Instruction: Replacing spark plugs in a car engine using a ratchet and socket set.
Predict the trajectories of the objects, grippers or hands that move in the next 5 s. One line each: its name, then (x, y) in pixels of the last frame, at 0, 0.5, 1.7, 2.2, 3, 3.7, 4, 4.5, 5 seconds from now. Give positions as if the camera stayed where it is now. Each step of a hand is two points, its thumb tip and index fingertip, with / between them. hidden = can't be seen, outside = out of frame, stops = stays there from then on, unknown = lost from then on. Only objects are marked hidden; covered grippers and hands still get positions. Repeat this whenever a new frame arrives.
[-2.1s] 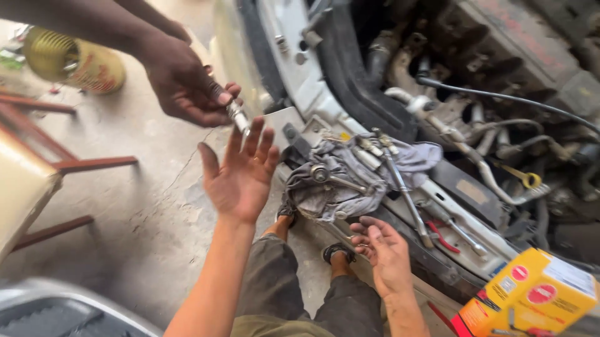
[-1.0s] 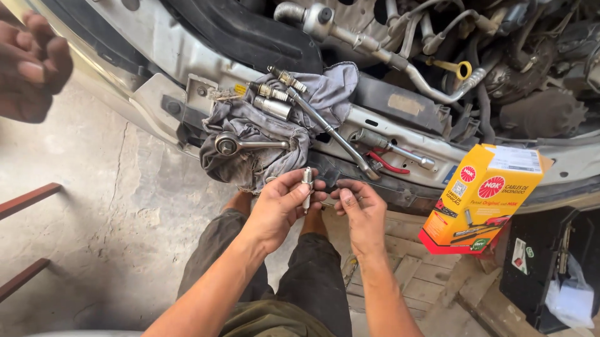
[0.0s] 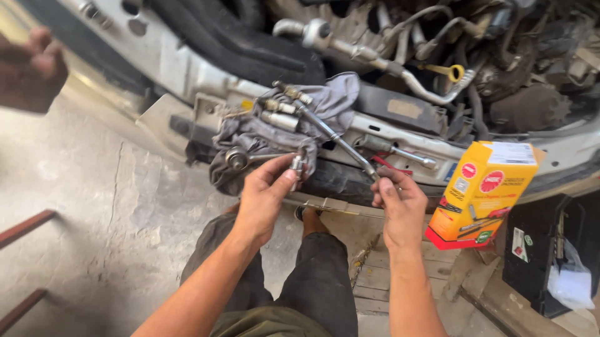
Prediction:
shiny new spark plug: (298, 165) (310, 215) (264, 179) (273, 193) (281, 298) outside outside outside outside
chrome deep socket: (280, 120) (280, 120) (305, 136) (357, 192) (327, 270) (267, 335) outside outside outside
left hand: (294, 171)/(296, 155) (315, 223)/(315, 203) (270, 188)/(265, 167) (272, 186)/(277, 176) (284, 295)/(275, 288) outside outside outside outside
right hand: (383, 180)/(382, 172) (336, 195)/(332, 187) (315, 149)/(320, 146) (350, 174)/(341, 166) (322, 280)/(319, 269) outside/(255, 327) outside outside outside

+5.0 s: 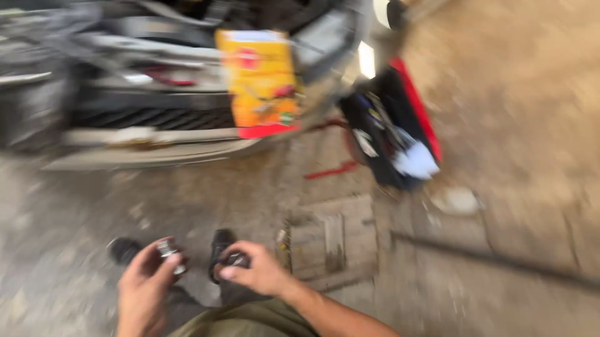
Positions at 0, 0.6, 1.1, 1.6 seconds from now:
shiny new spark plug: (171, 256) (208, 226) (229, 127) (250, 25)
chrome deep socket: (236, 260) (220, 229) (277, 24) outside
left hand: (177, 258)/(171, 241) (198, 209)/(211, 205) unknown
right hand: (222, 272)/(223, 259) (226, 216)/(217, 213) (263, 17)/outside outside

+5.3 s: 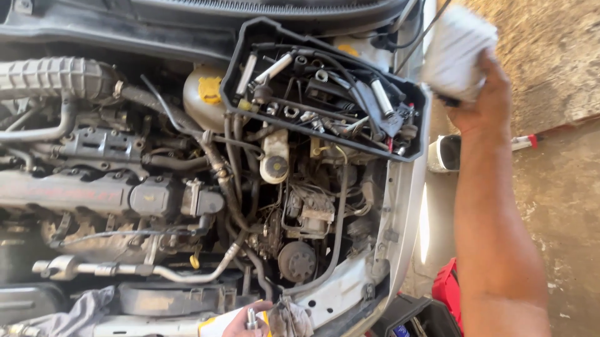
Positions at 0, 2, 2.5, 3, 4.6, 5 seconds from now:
shiny new spark plug: (251, 320) outside outside outside outside outside
small white box: (457, 54) hidden hidden outside outside outside
left hand: (262, 330)/(270, 304) outside outside outside outside outside

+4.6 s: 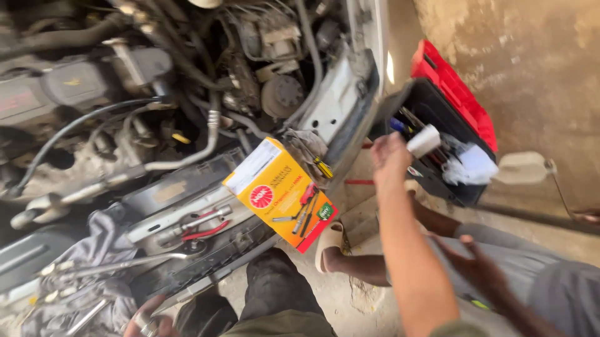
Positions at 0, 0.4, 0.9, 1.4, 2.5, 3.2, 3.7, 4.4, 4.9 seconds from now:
shiny new spark plug: (146, 324) (97, 316) outside outside outside outside outside (40, 303) (40, 297)
chrome deep socket: hidden (139, 336) outside outside outside outside outside (57, 328) (52, 325)
dark socket with extension bar: hidden hidden (192, 223) (192, 223) (192, 223) (192, 223) (185, 225) (185, 225) (194, 236)
left hand: outside/(147, 307) (120, 325)/(104, 291) outside outside outside outside outside (38, 309)/(54, 299) (35, 301)/(56, 292)
right hand: (392, 136)/(393, 140) outside/(152, 310) outside outside outside/(26, 333) (180, 264)/(181, 259) (200, 223)/(195, 213) (192, 226)/(192, 217) (189, 228)/(191, 225)

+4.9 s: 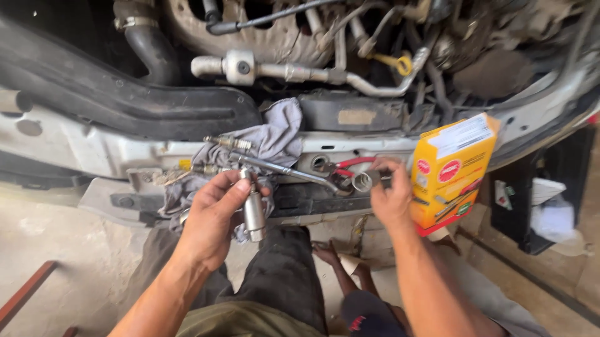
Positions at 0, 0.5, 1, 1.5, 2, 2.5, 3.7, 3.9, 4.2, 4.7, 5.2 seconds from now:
shiny new spark plug: (246, 176) (215, 161) (140, 149) (149, 163) (117, 152) (204, 155) (253, 101) (252, 101) (268, 114) (286, 89) (291, 36)
chrome deep socket: (253, 213) (226, 201) (184, 179) (192, 178) (179, 175) hidden hidden hidden hidden hidden hidden
dark socket with extension bar: (370, 179) (337, 152) (263, 162) (263, 179) (239, 187) (243, 192) (264, 151) (257, 153) (270, 162) (287, 134) (286, 113)
left hand: (248, 180)/(255, 176) (214, 166)/(223, 162) (150, 155)/(145, 150) (157, 166)/(144, 158) (114, 142)/(113, 135) (202, 150)/(204, 138) (259, 106)/(258, 110) (257, 108)/(252, 109) (271, 126)/(266, 116) (285, 106)/(283, 94) (258, 66)/(254, 53)
right hand: (371, 169)/(377, 167) (331, 173)/(333, 155) (260, 174)/(262, 151) (262, 189)/(265, 167) (234, 201)/(243, 179) (235, 201)/(245, 179) (265, 173)/(275, 141) (256, 175)/(273, 138) (252, 172)/(279, 122) (277, 134)/(301, 91) (275, 80)/(293, 42)

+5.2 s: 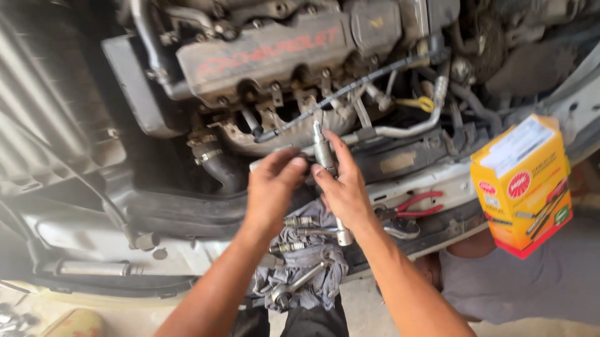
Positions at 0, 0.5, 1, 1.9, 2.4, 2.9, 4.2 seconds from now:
shiny new spark plug: (318, 130) (309, 114) hidden hidden hidden hidden hidden
dark socket with extension bar: (333, 187) (338, 165) (313, 149) (306, 149) (295, 138) (291, 133) (298, 129)
left hand: (300, 160)/(294, 148) (268, 155)/(266, 144) (275, 118)/(282, 120) (291, 130)/(285, 116) (315, 161)/(291, 116) (308, 152)/(289, 134) (286, 190)/(285, 176)
right hand: (315, 167)/(321, 132) (315, 143)/(319, 117) (289, 130)/(294, 105) (289, 112)/(294, 121) (284, 107)/(283, 114) (292, 121)/(296, 114) (308, 137)/(304, 150)

